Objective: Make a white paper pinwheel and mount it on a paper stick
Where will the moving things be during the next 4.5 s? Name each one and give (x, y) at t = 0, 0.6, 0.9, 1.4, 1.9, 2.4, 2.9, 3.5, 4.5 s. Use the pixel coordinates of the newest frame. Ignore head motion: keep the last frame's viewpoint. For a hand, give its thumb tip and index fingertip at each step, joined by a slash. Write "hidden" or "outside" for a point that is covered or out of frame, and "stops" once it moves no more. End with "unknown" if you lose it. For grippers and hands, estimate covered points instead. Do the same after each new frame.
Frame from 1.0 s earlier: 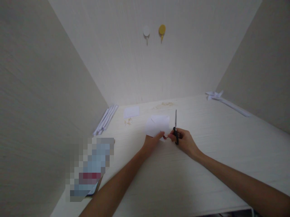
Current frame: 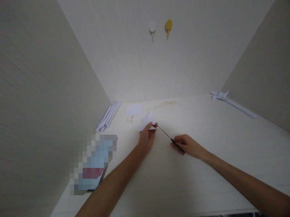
black-handled scissors: (171, 139) (171, 140) (171, 140) (171, 140) (174, 131) (181, 125) (180, 126) (179, 127) (163, 109)
right hand: (170, 145)/(178, 150) (169, 146)/(177, 150) (169, 146)/(177, 151) (170, 145)/(176, 150) (173, 137)/(178, 142) (187, 129)/(187, 128) (186, 130)/(187, 129) (186, 131)/(186, 129) (167, 110)/(168, 110)

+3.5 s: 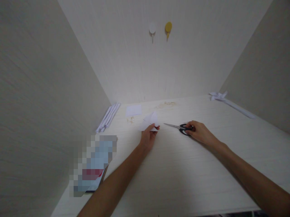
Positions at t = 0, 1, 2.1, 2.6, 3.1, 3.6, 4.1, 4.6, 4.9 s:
black-handled scissors: (179, 127) (163, 109) stops
white paper square with diagonal slits: (150, 122) (149, 124) (150, 123) (157, 124) stops
left hand: (154, 124)/(153, 124) (155, 126)/(154, 125) (157, 126)/(156, 126) (163, 128)/(162, 131) (163, 129)/(162, 131) (164, 129)/(163, 132) (163, 129)/(162, 129) stops
right hand: (186, 131)/(186, 130) (167, 111)/(168, 111) (169, 116)/(170, 119) (167, 127)/(167, 135) (166, 131)/(168, 136) (167, 131)/(168, 136) (166, 133)/(169, 136) (166, 138)/(168, 137) (166, 138)/(169, 136)

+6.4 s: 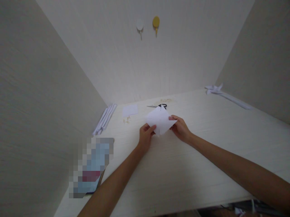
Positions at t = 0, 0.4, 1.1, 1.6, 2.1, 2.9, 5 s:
right hand: (168, 119)/(170, 122) (174, 113)/(169, 121) (160, 132)/(162, 134) (159, 139)/(160, 139) (160, 137)/(160, 137) (160, 138)/(160, 138) (161, 128)/(162, 132)

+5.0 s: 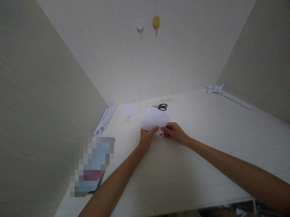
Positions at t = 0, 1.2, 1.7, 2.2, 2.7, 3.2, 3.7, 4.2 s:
right hand: (160, 128)/(161, 133) (159, 131)/(160, 134) (160, 131)/(160, 136) (159, 131)/(159, 136) (159, 131)/(159, 137) (159, 137)/(159, 137) stops

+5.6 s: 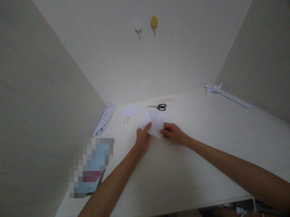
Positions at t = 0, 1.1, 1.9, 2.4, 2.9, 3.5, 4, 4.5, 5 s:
left hand: (151, 123)/(150, 122) (155, 125)/(152, 119) (156, 126)/(154, 123) (158, 127)/(156, 124) (158, 127)/(158, 128) (158, 127)/(156, 124) stops
right hand: (160, 132)/(163, 134) (171, 116)/(166, 125) (158, 133)/(159, 139) (159, 133)/(160, 137) (160, 131)/(160, 135) (159, 137)/(160, 137) (158, 137)/(161, 138) stops

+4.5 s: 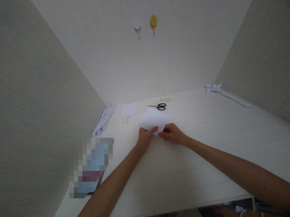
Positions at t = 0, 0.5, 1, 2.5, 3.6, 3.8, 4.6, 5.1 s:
white paper square with diagonal slits: (154, 120) (155, 121) (152, 119) (156, 116) (157, 125) stops
left hand: (158, 127)/(156, 124) (158, 127)/(156, 122) (151, 123)/(151, 122) (156, 124)/(157, 124) (153, 122)/(154, 123) (157, 125)/(156, 122) (157, 126)/(156, 126) (157, 127)/(158, 126)
right hand: (158, 135)/(161, 137) (158, 136)/(162, 138) (161, 124)/(163, 128) (161, 125)/(162, 129) (164, 121)/(169, 128) (165, 121)/(165, 120) (167, 127)/(165, 127) (164, 125)/(165, 128)

